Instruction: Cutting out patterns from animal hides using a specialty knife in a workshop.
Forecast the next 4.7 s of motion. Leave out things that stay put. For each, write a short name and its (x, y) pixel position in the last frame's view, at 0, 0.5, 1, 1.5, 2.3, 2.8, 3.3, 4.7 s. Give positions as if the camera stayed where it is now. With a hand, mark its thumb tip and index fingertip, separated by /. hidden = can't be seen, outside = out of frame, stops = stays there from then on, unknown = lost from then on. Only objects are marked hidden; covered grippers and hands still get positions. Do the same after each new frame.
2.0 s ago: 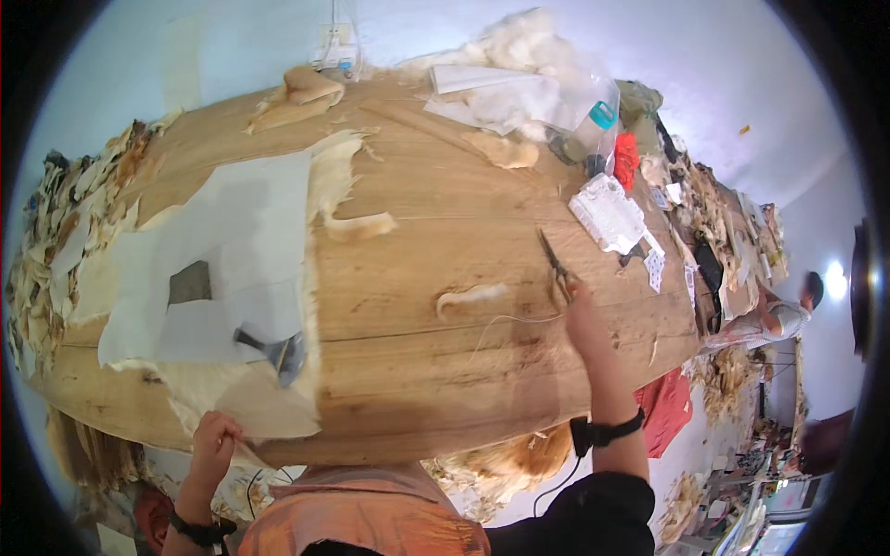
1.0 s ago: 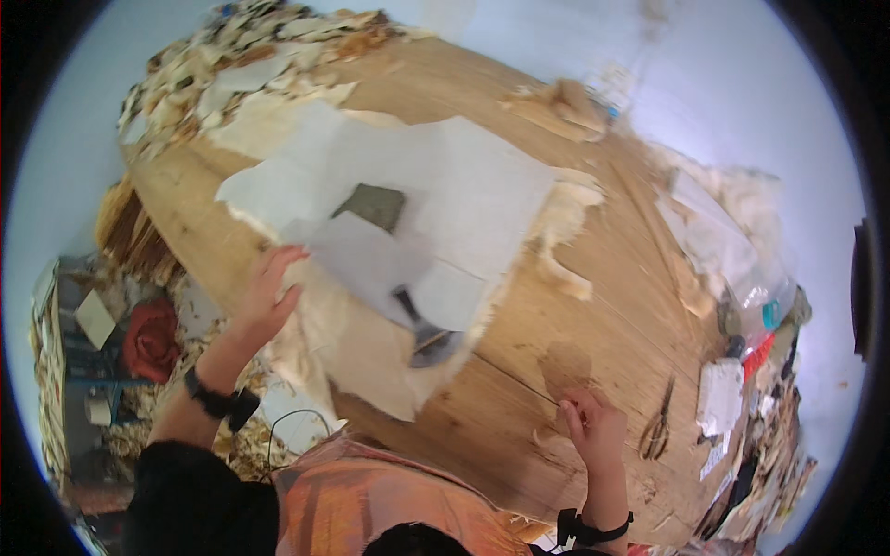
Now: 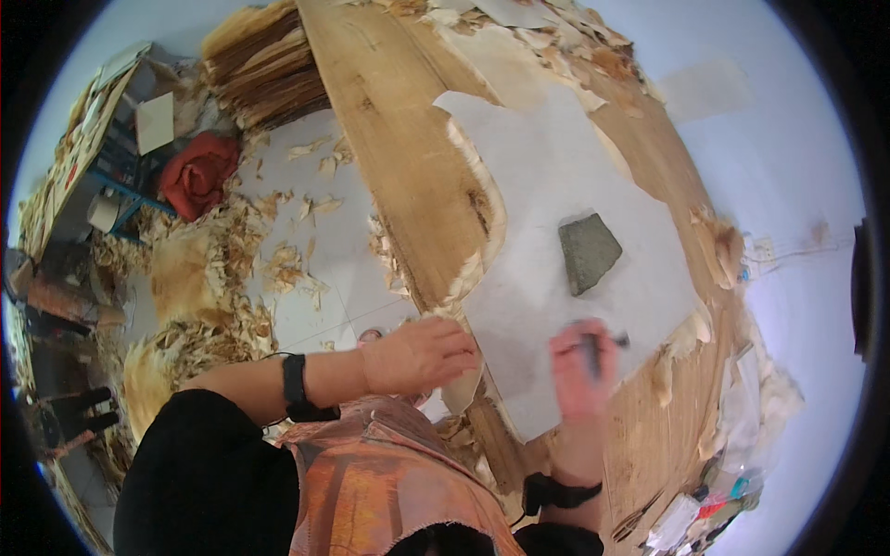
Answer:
crescent-bladed hide knife: (595, 349) (491, 334) (499, 340) (481, 324) (527, 324) (496, 319) (494, 314) (588, 403)
large cream animal hide: (480, 250) (480, 250) (480, 250) (480, 250) (480, 250) (480, 250) (480, 250) (538, 70)
broad cream hide offcut: (459, 382) (456, 387) (457, 373) (452, 376) (420, 137) (501, 36) stops
left hand: (450, 377)/(465, 365) (461, 378)/(468, 367) (458, 350)/(456, 346) (447, 362)/(457, 357) (408, 129)/(421, 115) (466, 285)/(477, 272) (462, 287)/(469, 279) (522, 128)/(545, 114)
right hand: (598, 339)/(587, 336) (473, 320)/(460, 314) (478, 331)/(468, 323) (461, 316)/(455, 307) (534, 313)/(502, 306) (494, 303)/(487, 292) (492, 295)/(484, 287) (592, 394)/(593, 409)

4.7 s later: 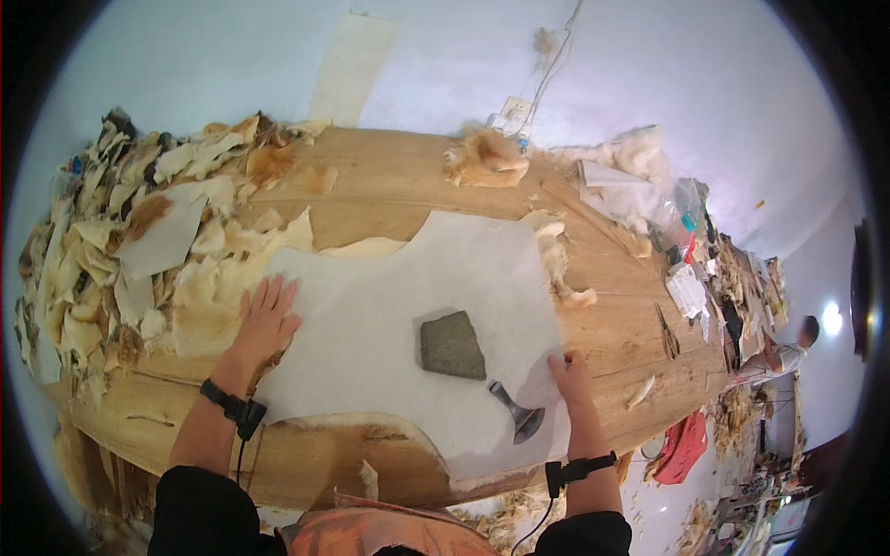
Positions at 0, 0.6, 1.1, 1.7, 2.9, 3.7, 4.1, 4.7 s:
white vest pattern sheet: (424, 334) (438, 337) (449, 344) (463, 332) (462, 339) (455, 346) (460, 345) (481, 318)
flat gray stone weight: (452, 346) (475, 339) (501, 343) stops
large cream animal hide: (243, 271) (264, 282) (296, 333) (286, 335) (262, 346) (270, 355) (272, 352) (307, 352)
left hand: (294, 321)/(288, 286) (320, 337)/(308, 300) (308, 352)/(288, 318) (235, 275)/(231, 263) (264, 423)/(276, 407) (329, 438)/(326, 426) (330, 430)/(322, 420) (325, 424)/(322, 410)
right hand: (551, 358)/(563, 358) (572, 341)/(578, 342) (611, 346)/(608, 348) (617, 405)/(620, 395) (354, 447)/(353, 434) (371, 458)/(381, 467) (406, 429)/(412, 417) (484, 404)/(486, 401)

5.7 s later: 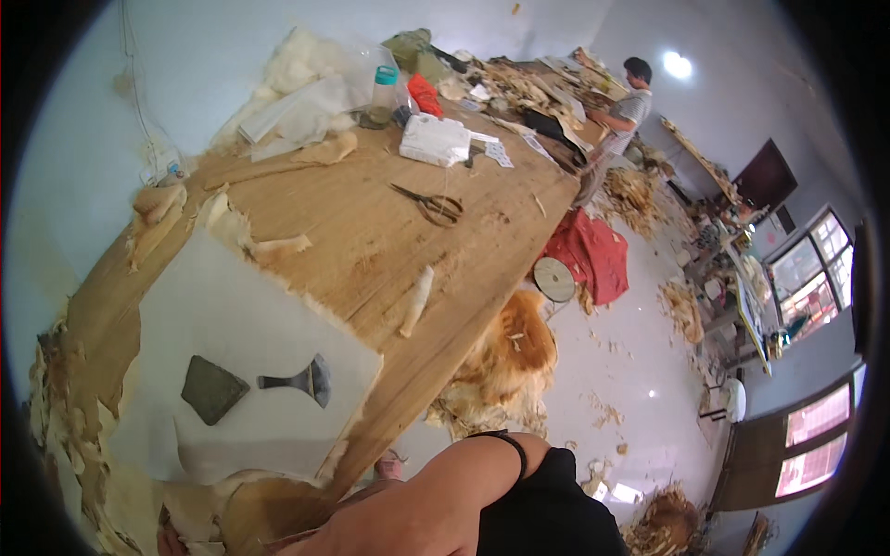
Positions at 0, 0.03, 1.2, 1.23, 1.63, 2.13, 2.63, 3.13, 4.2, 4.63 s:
white foam block: (435, 140) (435, 140) (427, 142) (426, 144) (397, 168) stops
needle with white thread: hidden hidden hidden hidden (366, 231) (246, 393) (217, 490) (209, 535) (200, 528) (193, 531)
left hand: (175, 532)/(167, 517) (176, 533)/(170, 522) (170, 513)/(158, 504) (170, 511)/(157, 503) (159, 505)/(146, 497) (247, 464)/(253, 457) (127, 517)/(132, 517) (207, 541)/(197, 530) (199, 530)/(195, 527) (197, 529)/(191, 525)
right hand: outside outside (448, 170)/(445, 166) (449, 170)/(446, 165) (376, 243)/(357, 241) (254, 359)/(251, 358) (400, 348)/(399, 334) (215, 538)/(205, 527) (201, 522)/(200, 519) (202, 538)/(190, 529)

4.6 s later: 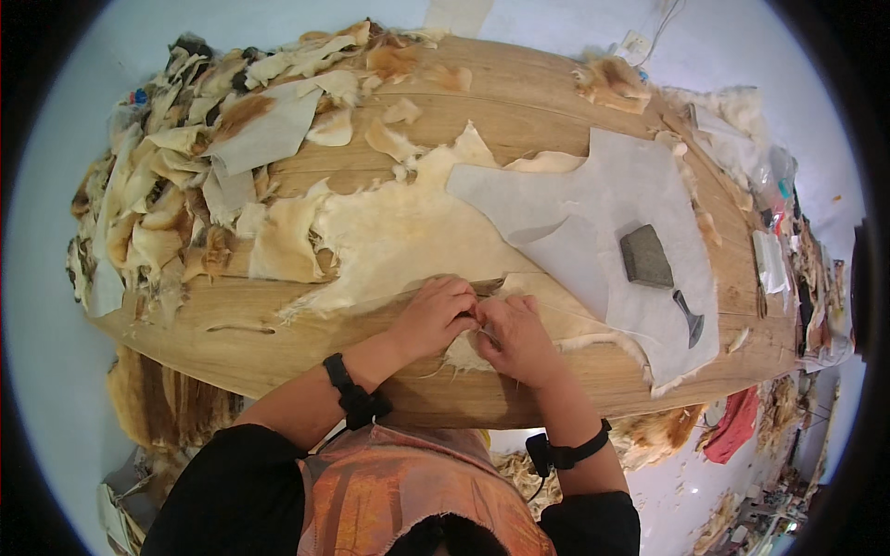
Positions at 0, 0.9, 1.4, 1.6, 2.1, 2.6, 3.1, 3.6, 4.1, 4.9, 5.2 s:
needle with white thread: (476, 324) (496, 420) (489, 347) (461, 401) (454, 425) (476, 391) (516, 418) (508, 433) (566, 376) (517, 354) (541, 353)
left hand: (472, 324)/(470, 316) (474, 329)/(472, 323) (485, 352)/(482, 346) (489, 331)/(484, 327) (484, 323)/(483, 316) (481, 329)/(479, 321) (465, 338)/(463, 343) (464, 344)/(454, 348) (471, 384)/(476, 386) (499, 348)/(498, 338) (497, 348)/(498, 332)
right hand: (477, 338)/(479, 320) (509, 501)/(498, 493) (512, 373)/(502, 352) (458, 434)/(459, 426) (464, 481)/(444, 473) (477, 413)/(484, 415) (540, 458)/(544, 481) (545, 477)/(557, 492) (651, 400)/(650, 383) (528, 362)/(529, 352) (552, 358)/(553, 358)

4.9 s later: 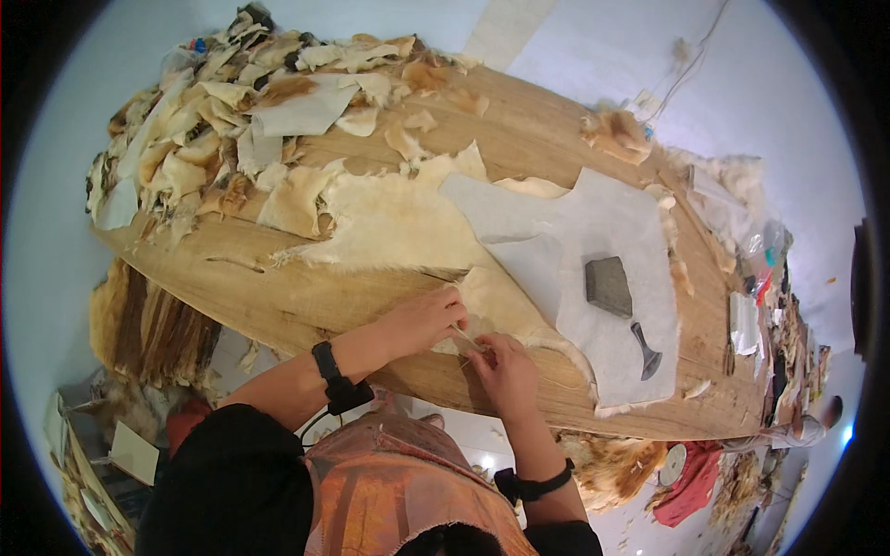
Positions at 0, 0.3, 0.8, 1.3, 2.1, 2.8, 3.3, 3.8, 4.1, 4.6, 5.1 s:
needle with white thread: (471, 343) (495, 351) (519, 343) (463, 333) (465, 328) (488, 346) (496, 390) (474, 401) (475, 349) (440, 377) (452, 365)
left hand: (456, 334)/(458, 324) (455, 335)/(459, 319) (448, 336)/(457, 325) (455, 332)/(456, 324) (454, 326)/(454, 320) (457, 331)/(459, 322) (461, 332)/(458, 324) (461, 333)/(456, 327) (475, 356)/(469, 357) (469, 330)/(467, 326) (468, 335)/(464, 331)
right hand: (480, 352)/(483, 344) (504, 357)/(507, 358) (535, 357)/(547, 345) (466, 346)/(477, 341) (466, 335)/(476, 319) (548, 348)/(553, 354) (544, 483)/(542, 473) (494, 469)/(494, 468) (483, 353)/(483, 353) (432, 434)/(426, 434) (443, 384)/(446, 384)

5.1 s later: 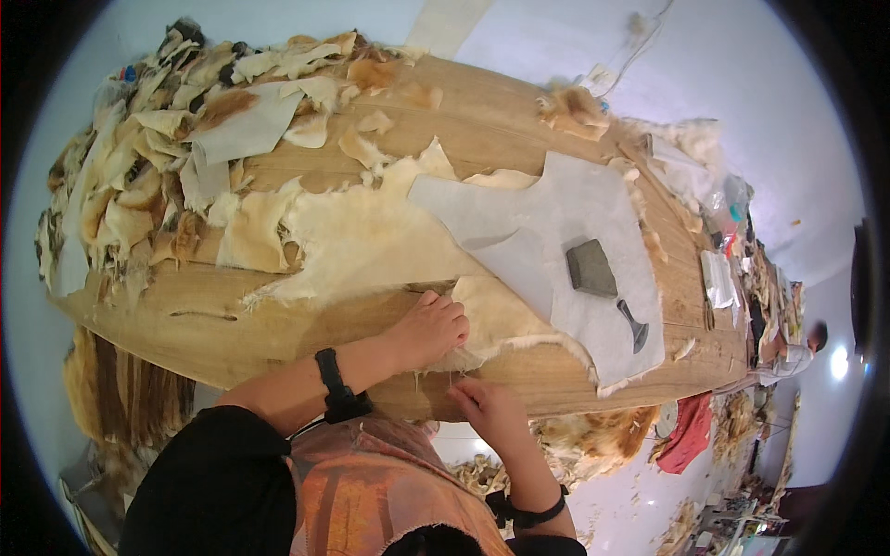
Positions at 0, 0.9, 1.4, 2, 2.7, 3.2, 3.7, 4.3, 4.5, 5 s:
crescent-bladed hide knife: (634, 327) (634, 327) (634, 327) (634, 327) (634, 327) (631, 308) (466, 328) (439, 330) (431, 320) (459, 355)
needle with white thread: (453, 379) (486, 404) (569, 380) hidden hidden hidden hidden hidden hidden hidden
small cream hide strip: hidden hidden hidden hidden hidden (403, 364) (421, 353) (425, 355) (417, 361) (393, 377)
left hand: (459, 343)/(455, 339) (449, 363)/(449, 363) (438, 350)/(444, 348) (416, 344)/(414, 343) (474, 272)/(464, 248) (393, 323)/(392, 336) (418, 354)/(399, 350) (418, 348)/(413, 340) (427, 358)/(422, 351) (378, 382)/(380, 382)
right hand: (449, 400)/(450, 398) (505, 397)/(504, 411) (565, 382)/(568, 358) (721, 299)/(717, 297) (639, 289)/(639, 282) (625, 307)/(624, 303) (453, 315)/(444, 331) (426, 319)/(417, 317) (415, 313)/(410, 317) (438, 351)/(432, 366)

